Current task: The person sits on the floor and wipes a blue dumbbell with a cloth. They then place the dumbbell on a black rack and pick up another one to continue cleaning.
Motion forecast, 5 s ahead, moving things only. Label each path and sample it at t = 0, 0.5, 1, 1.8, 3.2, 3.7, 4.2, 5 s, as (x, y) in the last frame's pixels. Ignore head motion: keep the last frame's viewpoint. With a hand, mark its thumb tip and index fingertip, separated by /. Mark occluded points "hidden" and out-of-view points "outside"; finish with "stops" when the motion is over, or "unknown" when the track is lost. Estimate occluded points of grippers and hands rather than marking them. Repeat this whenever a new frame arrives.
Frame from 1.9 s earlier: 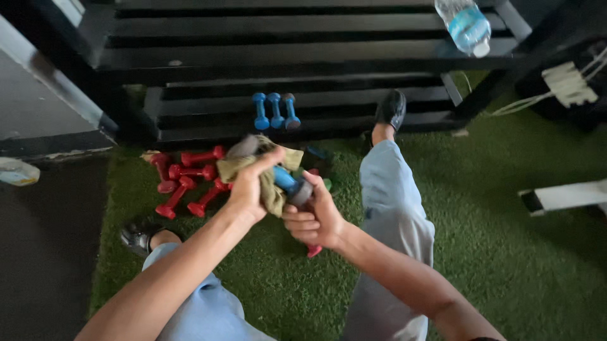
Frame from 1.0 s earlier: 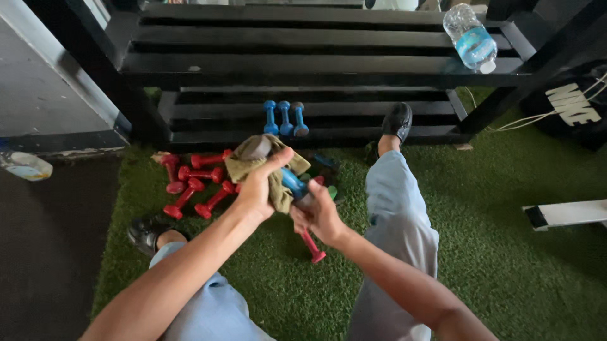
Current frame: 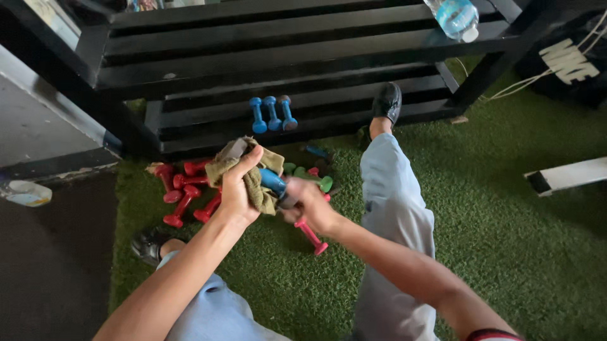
blue dumbbell with grey ends: (263, 173) (264, 175) (263, 175) (261, 177) (269, 181) (271, 183) (285, 187) (317, 167)
olive green cloth: (247, 174) (244, 173) (242, 172) (240, 175) (246, 178) (249, 177) (265, 180) (280, 167)
left hand: (264, 150)/(263, 156) (254, 155)/(259, 155) (262, 156)/(261, 155) (262, 160)/(256, 160) (268, 162)/(263, 156) (272, 167)/(268, 162) (294, 172)/(277, 169) (294, 166)/(288, 159)
right hand: (286, 190)/(288, 207) (272, 210)/(273, 203) (262, 213)/(277, 229) (265, 225)/(273, 203) (286, 204)/(283, 201) (300, 180)/(288, 220) (282, 198)/(283, 210) (311, 165)/(302, 185)

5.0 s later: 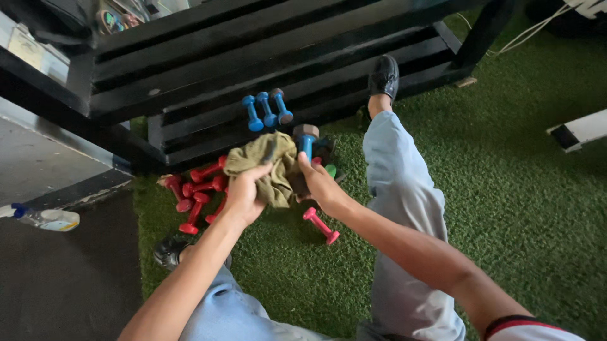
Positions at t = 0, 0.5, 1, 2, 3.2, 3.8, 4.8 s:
blue dumbbell with grey ends: (304, 159) (302, 153) (312, 177) (276, 179) (275, 188) (280, 187) (295, 190)
olive green cloth: (264, 166) (256, 171) (234, 167) (240, 186) (250, 187) (246, 179) (272, 193)
left hand: (276, 163)/(272, 156) (240, 166)/(236, 158) (224, 166)/(199, 160) (263, 177)/(258, 173) (282, 197)/(267, 168) (275, 170)/(266, 164) (298, 202)/(291, 178)
right hand: (297, 158)/(293, 179) (302, 159)/(292, 165) (300, 172)/(299, 176) (287, 197)/(286, 194) (292, 188)/(290, 205) (301, 192)/(299, 194) (312, 187)/(309, 206)

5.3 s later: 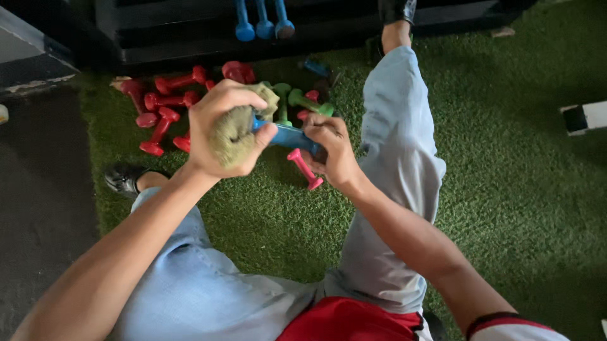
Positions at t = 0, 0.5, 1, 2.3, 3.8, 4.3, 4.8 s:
blue dumbbell with grey ends: (282, 134) (292, 133) (297, 138) (292, 137) (295, 133) (298, 137) (305, 140)
olive green cloth: (239, 130) (254, 120) (264, 141) (250, 125) (252, 121) (261, 135) (269, 138)
left hand: (279, 130)/(266, 113) (299, 138)/(283, 102) (304, 154)/(296, 127) (284, 105)/(279, 118) (298, 110)/(290, 112) (298, 154)/(291, 118) (304, 173)/(296, 111)
right hand: (307, 134)/(307, 146) (312, 143)/(309, 146) (317, 128)/(318, 143) (322, 145)/(319, 150) (315, 153)/(315, 146) (325, 137)/(333, 146) (335, 138)/(337, 148)

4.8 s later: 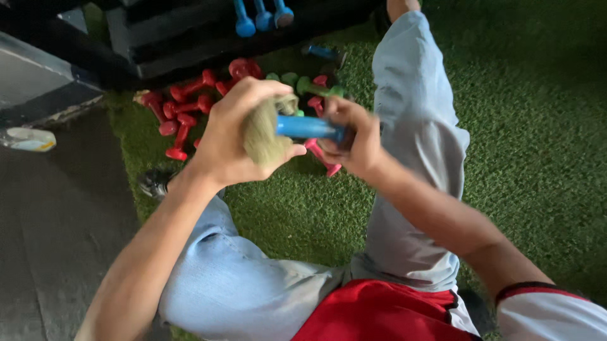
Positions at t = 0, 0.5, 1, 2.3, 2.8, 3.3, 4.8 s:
blue dumbbell with grey ends: (303, 127) (321, 106) (221, 70) (222, 81) (215, 80) (230, 88) (322, 56)
olive green cloth: (266, 131) (259, 90) (235, 109) (226, 115) (216, 114) (225, 114) (174, 58)
left hand: (306, 160)/(288, 98) (290, 115)/(262, 35) (188, 57)/(206, 49) (212, 107)/(205, 106) (203, 94)/(194, 96) (202, 101)/(210, 57) (23, 12)/(113, 15)
right hand: (336, 120)/(340, 130) (351, 115)/(343, 115) (251, 114)/(244, 78) (271, 80)/(268, 133) (256, 96)/(269, 115) (248, 128)/(253, 95) (361, 43)/(337, 74)

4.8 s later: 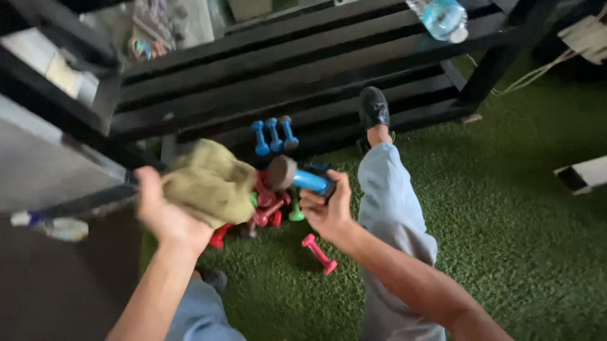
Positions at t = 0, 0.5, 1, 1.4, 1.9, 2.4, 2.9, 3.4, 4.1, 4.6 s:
blue dumbbell with grey ends: (307, 181) (293, 199) (277, 204) (257, 195) (258, 202) (271, 210) (277, 204) (263, 207) (267, 206) (280, 200)
olive green cloth: (211, 184) (273, 206) (241, 214) (220, 201) (234, 210) (238, 209) (254, 222) (233, 212) (237, 209) (258, 207)
left hand: (143, 165)/(182, 162) (271, 226)/(283, 196) (263, 207)/(253, 188) (242, 198)/(227, 177) (251, 234)/(234, 195) (260, 207)/(246, 192) (273, 229)/(264, 204) (248, 189)/(259, 197) (259, 199)/(249, 193) (276, 227)/(266, 184)
right hand: (333, 174)/(318, 192) (312, 189)/(306, 208) (300, 223)/(295, 196) (286, 212)/(282, 186) (281, 187)/(279, 210) (288, 226)/(290, 214) (297, 185)/(289, 201) (279, 219)/(283, 202) (284, 206)/(288, 204) (296, 189)/(300, 203)

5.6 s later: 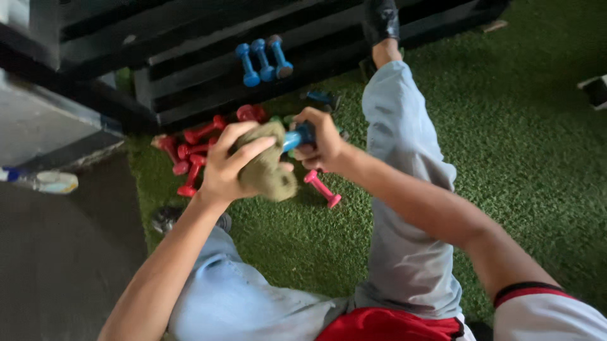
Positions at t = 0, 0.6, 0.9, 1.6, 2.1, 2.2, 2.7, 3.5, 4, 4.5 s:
blue dumbbell with grey ends: (286, 142) (279, 140) (287, 144) (293, 137) (267, 142) (257, 143) (274, 149) (270, 156) (268, 163) (273, 162)
olive green cloth: (266, 161) (243, 147) (266, 165) (272, 153) (218, 141) (208, 139) (236, 142) (237, 139) (234, 147) (240, 140)
left hand: (282, 175)/(276, 144) (275, 163)/(247, 126) (282, 184)/(275, 146) (269, 179)/(279, 125) (255, 159)/(228, 132) (235, 134)/(208, 122) (273, 160)/(251, 126) (263, 141)/(249, 126) (261, 167)/(248, 128) (267, 148)/(249, 128)
right hand: (297, 123)/(298, 139) (298, 129)/(299, 136) (295, 123)/(294, 138) (307, 116)/(308, 132) (292, 165)/(291, 134) (280, 175)/(286, 134) (284, 165)/(285, 147) (270, 180)/(273, 169) (272, 194)/(275, 183) (293, 197)/(290, 192)

